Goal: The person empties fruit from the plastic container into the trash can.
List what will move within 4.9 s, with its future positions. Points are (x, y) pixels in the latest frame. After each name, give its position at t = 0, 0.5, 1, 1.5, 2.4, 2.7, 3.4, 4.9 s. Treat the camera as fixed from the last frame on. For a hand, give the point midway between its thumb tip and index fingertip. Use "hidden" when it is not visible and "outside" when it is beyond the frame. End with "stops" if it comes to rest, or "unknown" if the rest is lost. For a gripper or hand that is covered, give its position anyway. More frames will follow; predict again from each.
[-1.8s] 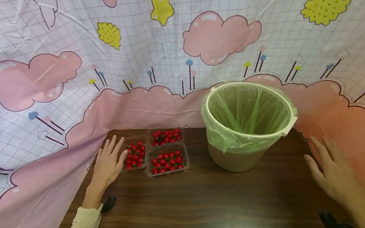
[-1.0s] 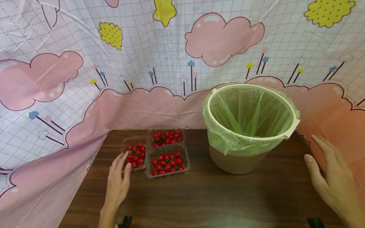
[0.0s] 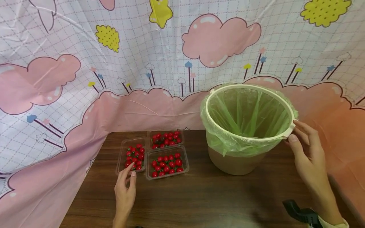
clear plastic cherry tomato container: (167, 163) (167, 163) (167, 163) (167, 162) (170, 162) (167, 157) (160, 146) (179, 111)
left hand: (137, 167) (142, 169) (150, 168) (153, 168) (154, 170) (150, 165) (140, 155) (152, 116)
right hand: (293, 129) (288, 126) (286, 126) (286, 126) (286, 126) (286, 126) (286, 124) (285, 123)

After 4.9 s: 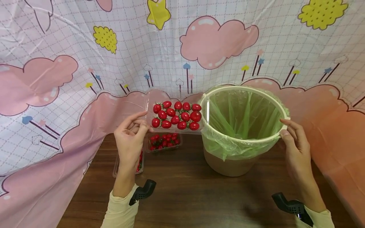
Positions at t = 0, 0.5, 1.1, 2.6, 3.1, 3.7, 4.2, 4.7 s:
clear plastic cherry tomato container: (176, 113) (193, 105) (211, 99) (224, 107) (224, 106) (225, 103) (228, 106) (227, 107)
left hand: (149, 117) (165, 105) (184, 96) (199, 103) (200, 104) (203, 107) (208, 109) (208, 110)

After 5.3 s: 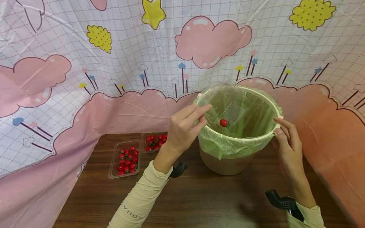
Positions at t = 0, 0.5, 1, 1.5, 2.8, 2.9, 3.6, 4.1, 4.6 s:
clear plastic cherry tomato container: (222, 106) (220, 103) (210, 105) (187, 119) (168, 162) (169, 163) (169, 168) stops
left hand: (208, 110) (201, 109) (177, 112) (157, 129) (148, 169) (149, 170) (151, 175) (154, 174) (147, 174)

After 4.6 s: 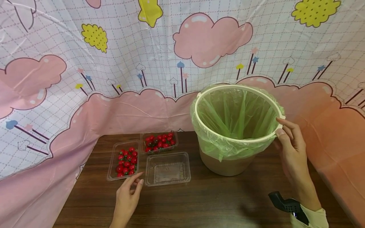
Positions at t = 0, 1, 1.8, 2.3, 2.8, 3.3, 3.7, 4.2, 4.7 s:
clear plastic cherry tomato container: (124, 161) (124, 160) (123, 159) (122, 160) (119, 162) (121, 157) (130, 153) (140, 145) (148, 133)
left hand: (145, 176) (116, 172) (116, 169) (113, 172) (105, 173) (104, 167) (111, 161) (119, 152) (125, 139)

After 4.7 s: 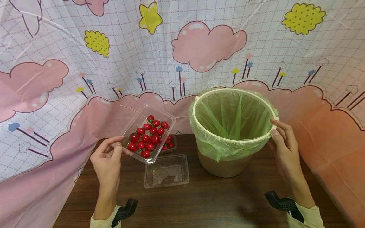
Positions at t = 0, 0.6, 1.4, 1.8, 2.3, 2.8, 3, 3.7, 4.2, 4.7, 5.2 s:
clear plastic cherry tomato container: (148, 134) (161, 122) (184, 104) (198, 99) (210, 98) (212, 98) (213, 97) (216, 98) (219, 100) (221, 102) (222, 103)
left hand: (125, 140) (137, 124) (161, 106) (175, 103) (190, 103) (193, 104) (195, 104) (200, 107) (203, 110) (206, 111) (206, 112)

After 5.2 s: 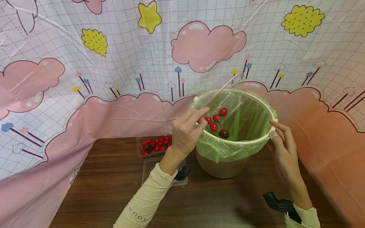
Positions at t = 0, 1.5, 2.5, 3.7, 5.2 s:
clear plastic cherry tomato container: (221, 104) (192, 107) (165, 131) (118, 141) (116, 158)
left hand: (206, 113) (171, 114) (145, 139) (103, 156) (105, 168)

